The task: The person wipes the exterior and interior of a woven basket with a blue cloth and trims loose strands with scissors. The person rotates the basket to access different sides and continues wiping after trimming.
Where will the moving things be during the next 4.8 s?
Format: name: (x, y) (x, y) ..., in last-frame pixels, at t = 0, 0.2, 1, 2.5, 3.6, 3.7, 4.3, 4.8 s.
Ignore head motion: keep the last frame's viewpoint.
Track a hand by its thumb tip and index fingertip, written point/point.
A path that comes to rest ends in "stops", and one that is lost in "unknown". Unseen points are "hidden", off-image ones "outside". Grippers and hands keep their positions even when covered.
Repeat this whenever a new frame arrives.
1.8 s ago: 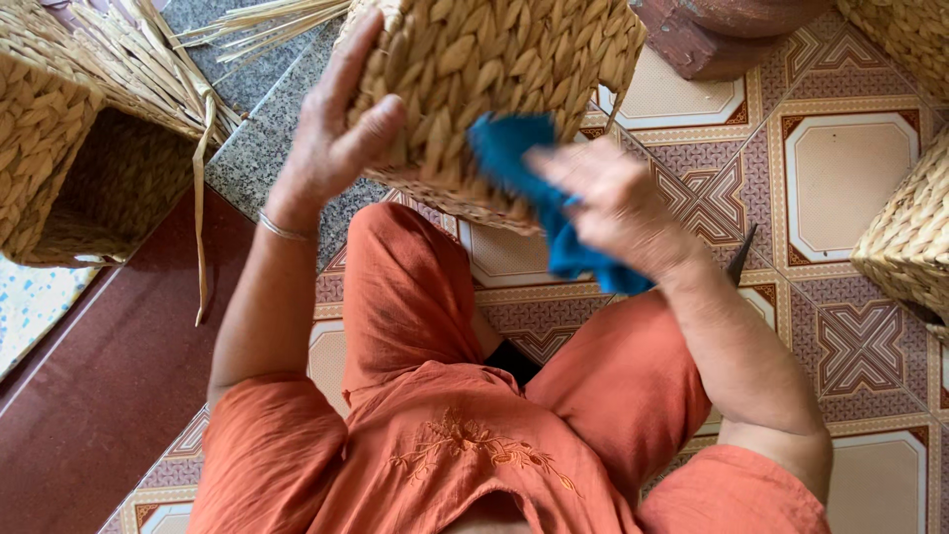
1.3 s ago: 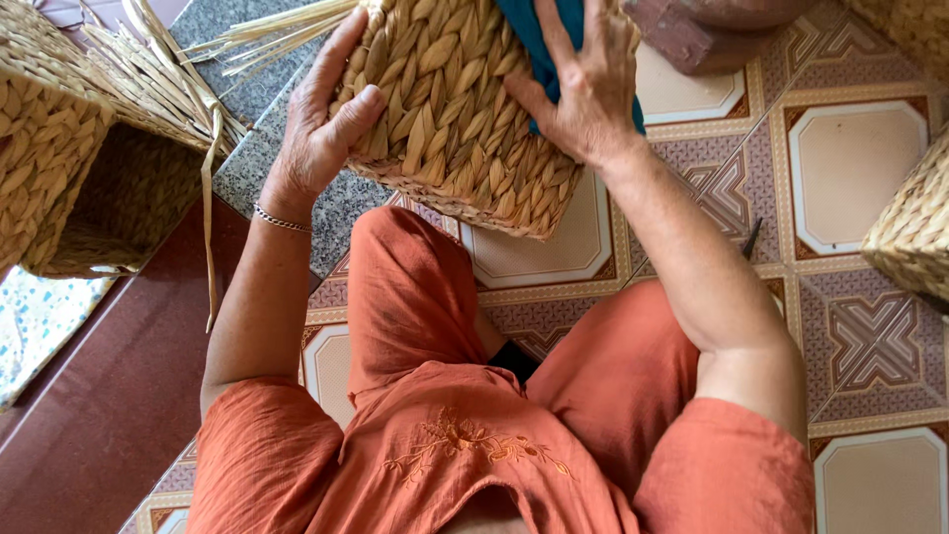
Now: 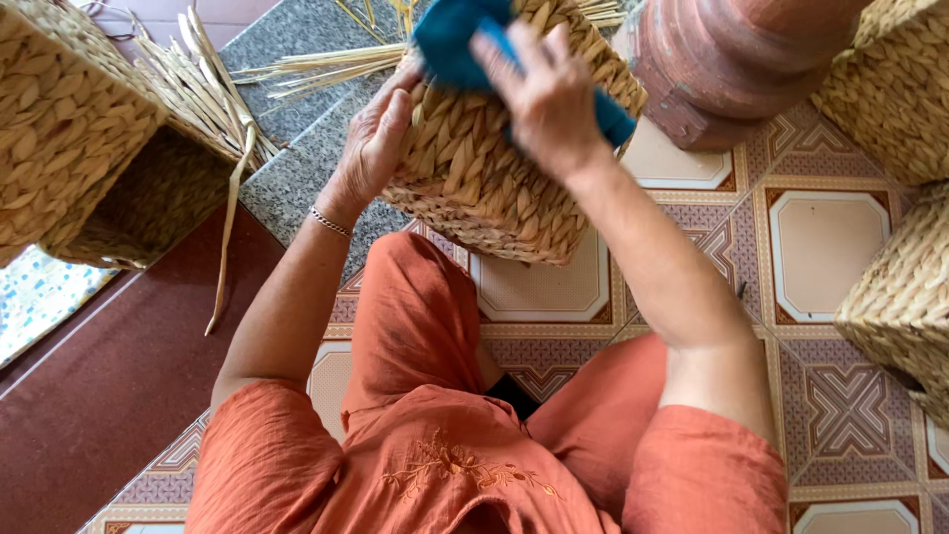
golden woven basket: (504, 133) (488, 123) (513, 143) (527, 140) (523, 153) (508, 150) (506, 160) (496, 155)
blue cloth: (497, 59) (558, 60) (593, 239) hidden (580, 246) (557, 195) (602, 255) (533, 202)
left hand: (404, 93)/(419, 63) (406, 100)/(421, 65) (431, 119)/(428, 61) (444, 124)/(442, 60) (433, 103)/(436, 63) (439, 104)/(444, 65) (433, 113)/(440, 82) (476, 158)/(477, 93)
right hand: (517, 56)/(480, 32) outside (617, 251)/(575, 232) unknown

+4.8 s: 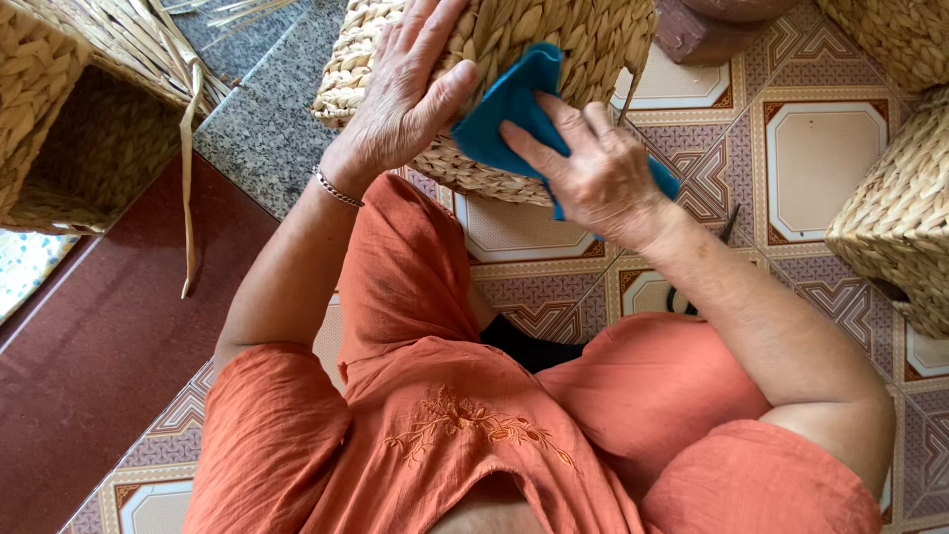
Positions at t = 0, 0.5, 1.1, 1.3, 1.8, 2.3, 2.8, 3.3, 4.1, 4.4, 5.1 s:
golden woven basket: (489, 74) (529, 87) (616, 115) (629, 114) (610, 123) (615, 131) (606, 135) (625, 125) (630, 105) (627, 98) (594, 167)
blue cloth: (534, 131) (657, 230) (639, 167) (555, 119) (684, 198) (645, 167) (701, 172) (579, 62) (583, 4) (635, 58) (768, 196)
left hand: (466, 79)/outside (429, 84)/(407, 24) (495, 106)/(487, 54) (485, 100)/(489, 56) (483, 103)/(488, 59) (481, 105)/(490, 62) (520, 134)/(498, 61) (524, 149)/(502, 79) (527, 142)/(500, 64) (525, 139)/(499, 64) (494, 150)/(468, 73)
right hand: (550, 160)/(508, 126) (647, 224)/(627, 177) (658, 180)/(611, 157) (558, 138)/(517, 123) (691, 204)/(643, 197) (656, 166)/(612, 164) (697, 183)/(679, 150) (591, 59)/(559, 57) outside unknown

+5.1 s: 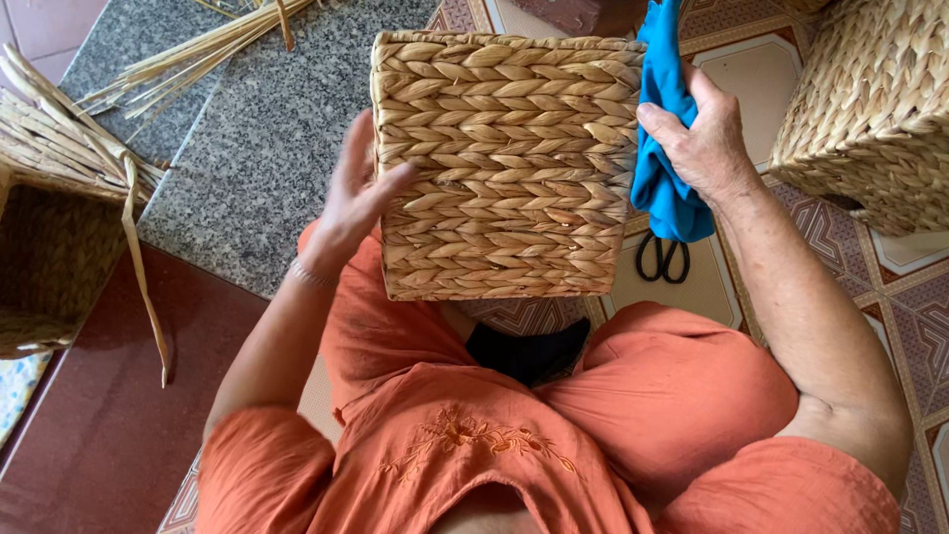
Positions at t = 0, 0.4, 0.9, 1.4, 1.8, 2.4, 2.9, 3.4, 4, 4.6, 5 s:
golden woven basket: (504, 163) (546, 120) (537, 119) (525, 94) (517, 106) (520, 95) (537, 67) (507, 86) (518, 92) (523, 97) (526, 109)
blue cloth: (664, 141) (693, 140) (719, 147) (500, 157) (662, 104) (581, 30) (411, 44) (605, 21) (548, 69) (557, 152) (690, 150)
left hand: (407, 176)/(364, 113) (484, 200)/(429, 127) (515, 235)/(488, 181) (509, 237)/(476, 185) (522, 238)/(518, 193) (517, 241)/(516, 195) (517, 238)/(514, 196) (517, 239)/(515, 195) (518, 239)/(513, 193) (517, 238)/(513, 194) (532, 235)/(512, 190)
right hand: (644, 111)/(652, 91) (687, 105)/(694, 89) (732, 101)/(733, 68) (522, 176)/(494, 155) (663, 71)/(650, 33) (575, 8)/outside (435, 58)/(409, 39) outside (564, 80)/(535, 62) (580, 161)/(553, 140) (690, 107)/(685, 101)

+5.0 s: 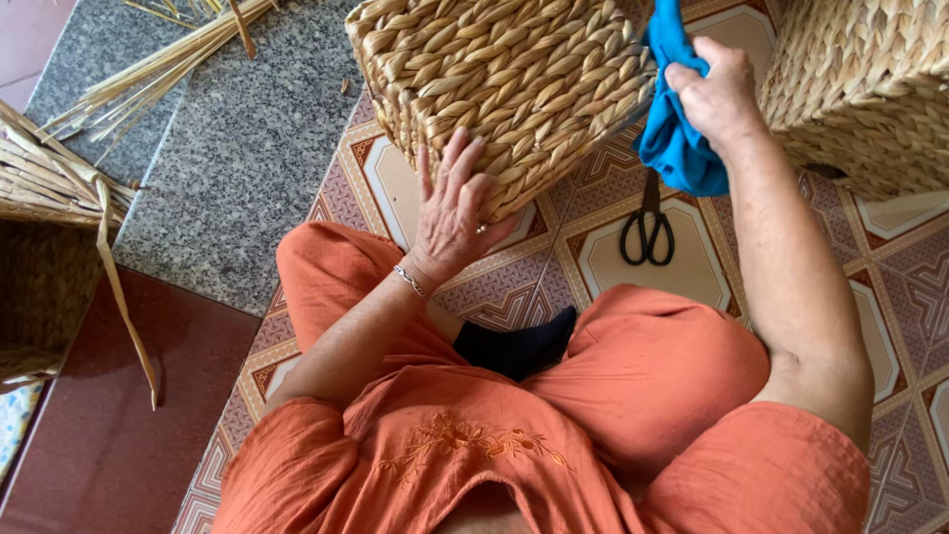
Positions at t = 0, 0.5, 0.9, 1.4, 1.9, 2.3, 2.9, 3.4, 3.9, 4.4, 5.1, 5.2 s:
golden woven basket: (501, 89) (405, 130) (375, 151) (392, 161) (454, 128) (466, 119) (457, 107) (476, 91) (452, 109) (460, 100) (311, 164) (238, 231)
blue cloth: (675, 119) (601, 158) (467, 82) (591, 165) (638, 104) (615, 77) (564, 60) (384, 117) (606, 70) (680, 140) (573, 142) (506, 160)
left hand: (519, 219)/(494, 174) (477, 259)/(450, 197) (419, 291)/(372, 256) (311, 253)/(282, 221) (356, 197)/(379, 170) (414, 186)/(371, 138) (478, 222)/(391, 143) (476, 228)/(394, 152) (478, 231)/(400, 152) (480, 246)/(388, 179) (362, 278)/(203, 270) (287, 328)/(157, 318)
right hand: (672, 74)/(666, 69) (576, 153)/(555, 108) (495, 72)/(456, 48) (552, 120)/(550, 119) (598, 91)/(602, 48) (597, 81)/(592, 39) (564, 64)/(535, 49) (397, 133)/(372, 116) (611, 58)/(597, 25) (662, 102)/(660, 77) (508, 117)/(483, 76) (431, 146)/(393, 99)

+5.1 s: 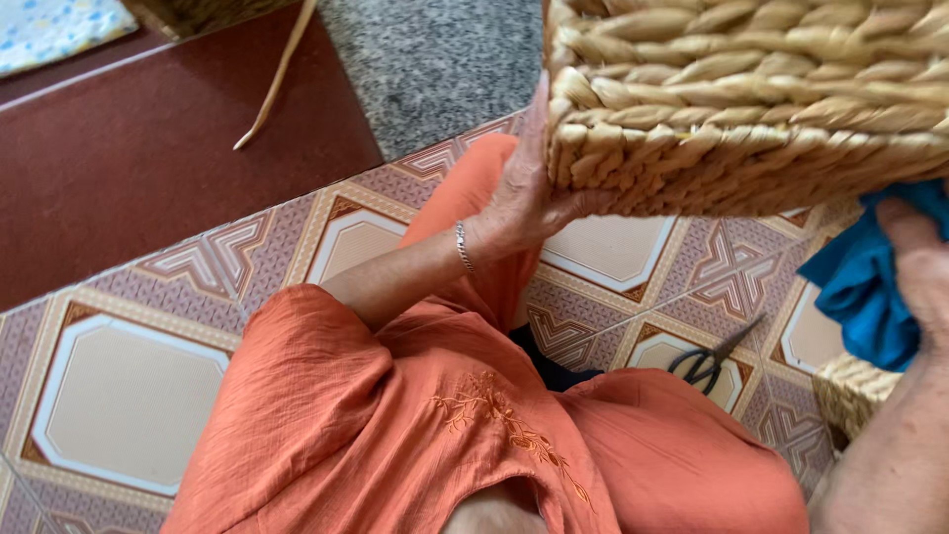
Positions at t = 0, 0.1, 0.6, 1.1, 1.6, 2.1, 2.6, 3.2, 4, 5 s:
golden woven basket: (749, 96) (687, 84) (240, 118) (222, 28) outside outside stops
blue cloth: (875, 274) (845, 237) (479, 120) (585, 101) (674, 255) (862, 419) (909, 488) (726, 463) outside (818, 496)
pale woven basket: (853, 393) (853, 393) (853, 393) (853, 393) (853, 393) outside (940, 487) (879, 474) (811, 496) (865, 262)
left hand: (612, 202)/(545, 78) (555, 178)/(485, 74) (223, 179)/(98, 132) (129, 20)/outside (300, 56)/outside (481, 114)/(505, 57) (646, 246)/(683, 225) (687, 343)/(725, 338) (783, 404)/(811, 362) (787, 170)/(871, 102)
right hand: (846, 211)/(866, 167) (799, 172)/(818, 116) (438, 73)/outside (559, 75)/(557, 1) (667, 218)/(663, 164) (870, 402)/outside (927, 475)/outside (755, 455)/(830, 466) outside (857, 478)/(872, 475)

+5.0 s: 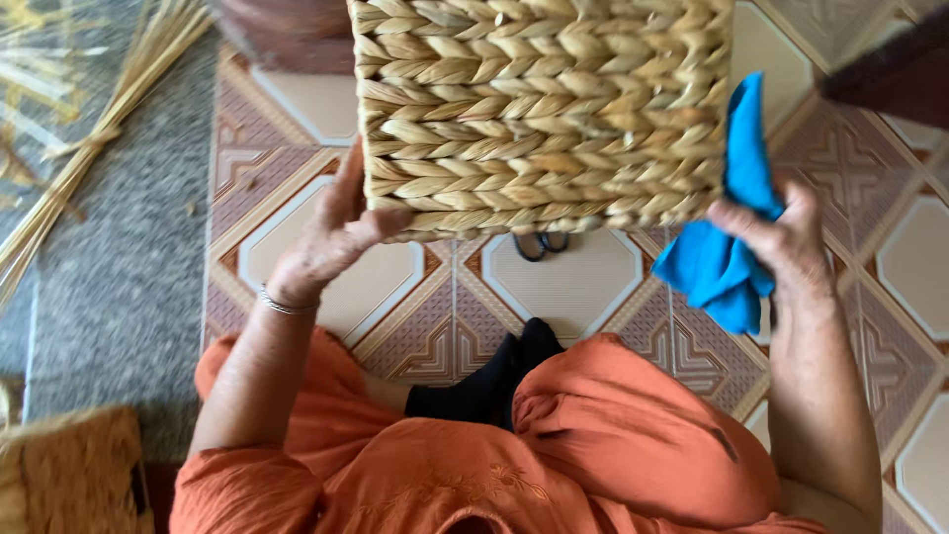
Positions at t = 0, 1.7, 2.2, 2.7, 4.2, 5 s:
blue cloth: (734, 230) (490, 323) stops
pale woven basket: (541, 116) (380, 187) (381, 188) (359, 181) (344, 172) (374, 174)
black scissors: hidden (570, 218) (573, 230) (579, 131) (583, 105) (622, 136)
left hand: (404, 216)/(385, 118) (395, 84)/(391, 90) (428, 75)/(422, 76) (377, 108)/(371, 93) (338, 216)/(323, 174) (362, 178)/(355, 172)
right hand: (718, 210)/(725, 188) (561, 247)/(574, 236) (575, 252)/(594, 225) (574, 171)/(593, 128) (574, 121)/(586, 96) (616, 168)/(640, 140)

